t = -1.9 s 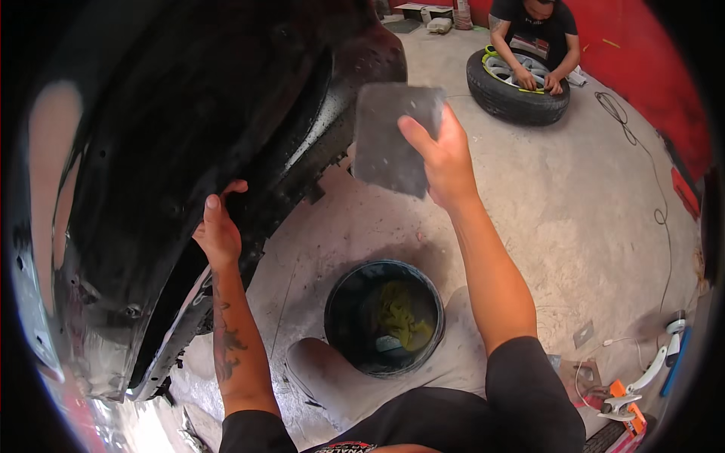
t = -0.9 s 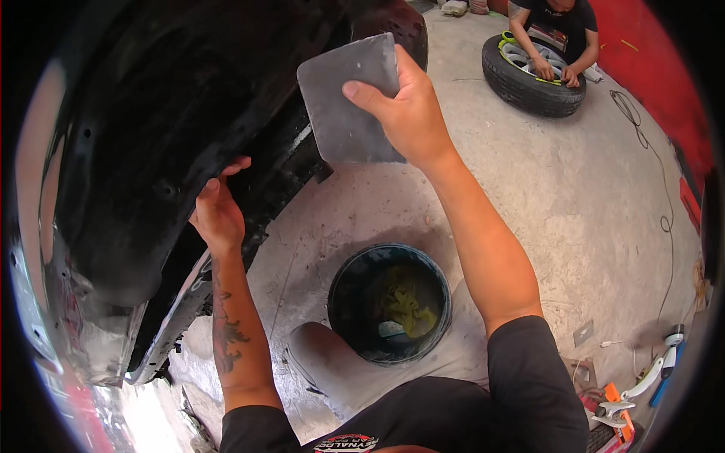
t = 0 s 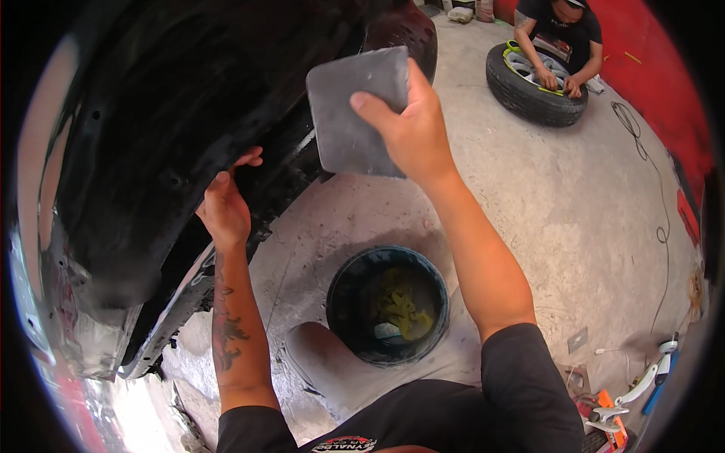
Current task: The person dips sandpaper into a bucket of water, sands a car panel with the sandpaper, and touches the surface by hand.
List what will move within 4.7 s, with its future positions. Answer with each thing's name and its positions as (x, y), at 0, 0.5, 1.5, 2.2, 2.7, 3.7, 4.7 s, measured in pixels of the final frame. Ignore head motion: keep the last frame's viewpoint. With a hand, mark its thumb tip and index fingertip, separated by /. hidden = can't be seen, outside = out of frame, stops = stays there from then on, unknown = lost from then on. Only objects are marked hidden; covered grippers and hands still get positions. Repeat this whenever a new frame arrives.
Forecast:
gray sandpaper sheet: (360, 112) (356, 117) (414, 287) (415, 285) (414, 284) (416, 282) (462, 314)
left hand: (223, 171)/(228, 142) (220, 173)/(234, 139) (209, 165)/(228, 139) (212, 171)/(253, 142) (228, 128)/(256, 115) (273, 95)/(283, 91) (274, 103)/(292, 104)
right hand: (357, 93)/(366, 74) (352, 106)/(360, 80) (415, 288)/(426, 280) (417, 287)/(427, 279) (416, 286)/(428, 278) (418, 284)/(430, 275) (464, 307)/(457, 292)

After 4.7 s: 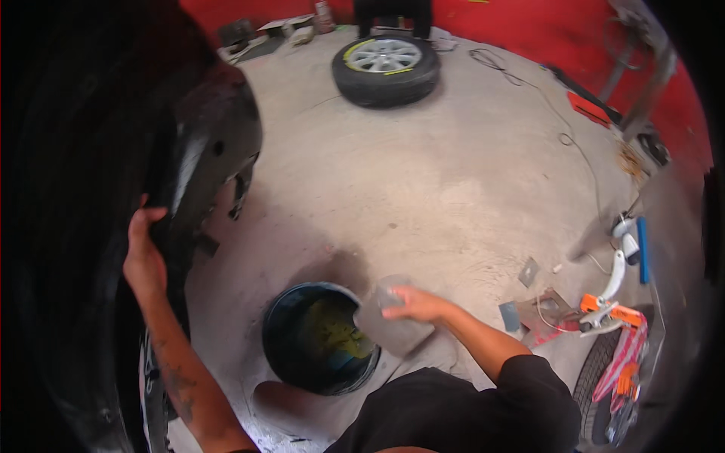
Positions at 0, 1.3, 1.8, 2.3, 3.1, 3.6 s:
gray sandpaper sheet: (387, 317) (187, 183) (329, 302) (333, 314) (332, 310) (336, 301)
left hand: (137, 211)/(152, 205) (154, 206)/(147, 193) (134, 211)/(143, 184) (134, 206)/(144, 184) (134, 209)/(145, 188) (135, 204)/(150, 181)
right hand: (384, 311)/(374, 300) (179, 175)/(184, 145) (325, 297)/(329, 283) (335, 313)/(340, 299) (335, 311)/(341, 298) (327, 293)/(334, 277)

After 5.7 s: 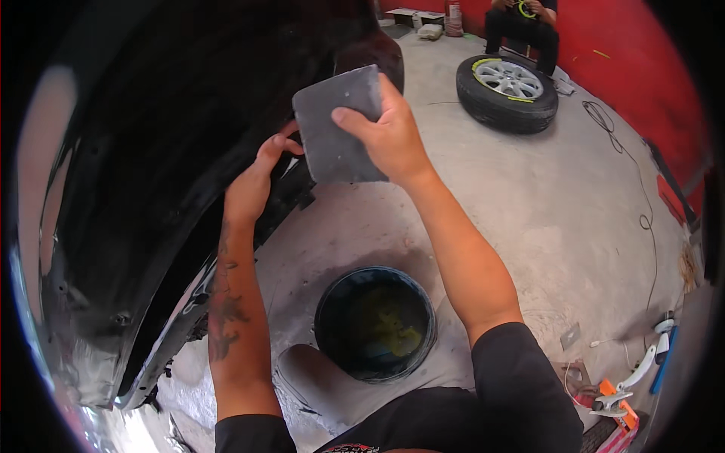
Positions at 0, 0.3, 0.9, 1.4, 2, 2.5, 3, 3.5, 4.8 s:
gray sandpaper sheet: (341, 126) (334, 129) (331, 139) (317, 154) (311, 160) (309, 169) (329, 139) (310, 187) (393, 307)
left hand: (270, 131)/(292, 148) (274, 134)/(289, 140) (277, 157)/(282, 118) (275, 155)/(274, 119) (270, 159)/(278, 128) (267, 159)/(274, 128) (269, 144)/(284, 126) (261, 149)/(283, 125) (250, 133)/(273, 101)
right hand: (334, 111)/(343, 93) (327, 119)/(335, 98) (329, 124)/(343, 102) (315, 139)/(328, 118) (310, 147)/(327, 123) (308, 155)/(321, 132) (328, 120)/(337, 100) (306, 179)/(306, 150) (396, 308)/(405, 288)

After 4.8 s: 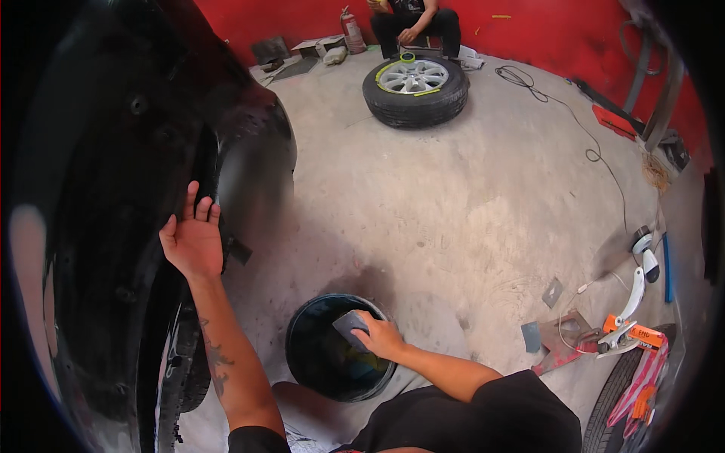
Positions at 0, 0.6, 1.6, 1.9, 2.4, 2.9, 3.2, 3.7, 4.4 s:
gray sandpaper sheet: (352, 327) (351, 330) (239, 164) (202, 175) (197, 166) (199, 151) (199, 148) (197, 149) (199, 140)
left hand: (170, 215)/(180, 183) (166, 223)/(179, 181) (169, 240)/(159, 217) (170, 239)/(162, 212) stops
right hand: (355, 328)/(357, 307) (354, 331)/(356, 313) (257, 184)/(235, 158) (226, 182)/(197, 163) (224, 171)/(191, 153) (221, 163)/(197, 144) (224, 164)/(197, 144) (220, 165)/(197, 146) (223, 156)/(198, 137)

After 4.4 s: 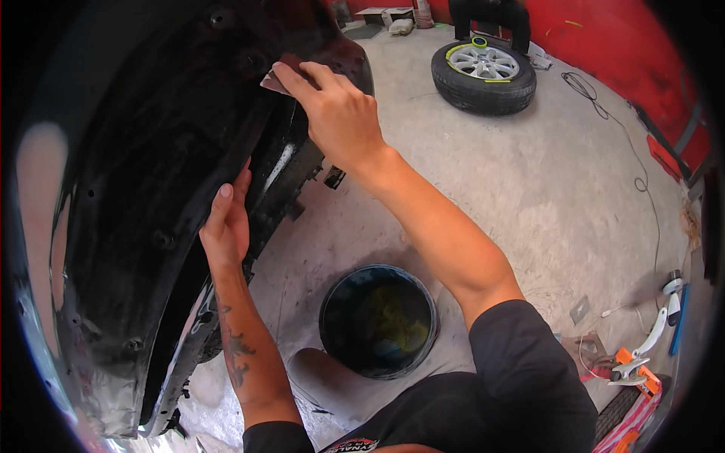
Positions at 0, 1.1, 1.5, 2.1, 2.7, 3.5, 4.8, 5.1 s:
gray sandpaper sheet: (283, 77) (331, 85) (374, 256) (396, 317) (390, 316) (389, 316) (406, 313) (406, 311)
left hand: (220, 184)/(218, 151) (227, 184)/(219, 152) (230, 182)/(220, 153) (196, 226)/(212, 217) (172, 250)/(184, 234) (296, 326)/(287, 319) (218, 332)/(215, 314) (153, 326)/(161, 314)
right hand: (308, 99)/(284, 73) (331, 77)/(327, 52) (377, 253)/(370, 223) (400, 320)/(403, 308) (398, 321)/(398, 308) (396, 322)/(396, 308) (407, 316)/(411, 298) (403, 303)/(408, 286)

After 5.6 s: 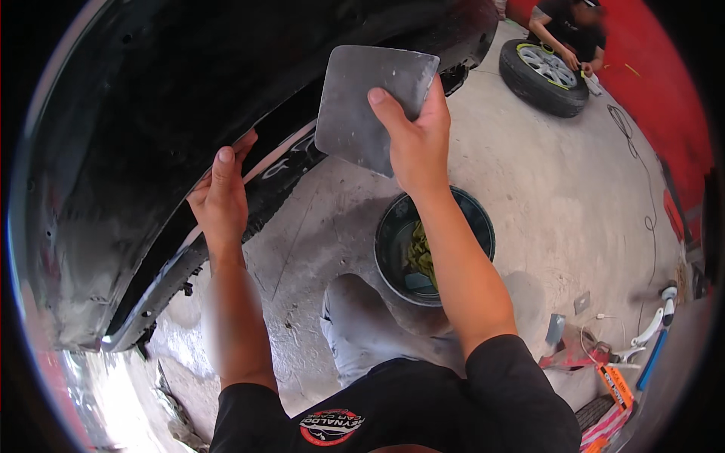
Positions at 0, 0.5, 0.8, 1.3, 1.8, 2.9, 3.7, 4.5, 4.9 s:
gray sandpaper sheet: (374, 109) (365, 114) (361, 111) (348, 120) (346, 126) (293, 155) (319, 147) (295, 162) (361, 115)
right hand: (373, 94)/(390, 72) (357, 99)/(373, 76) (351, 97)/(368, 77) (338, 111)/(357, 91) (336, 118)/(355, 96) (295, 139)/(313, 115) (306, 141)/(327, 118) (306, 140)/(326, 118) (361, 98)/(376, 82)

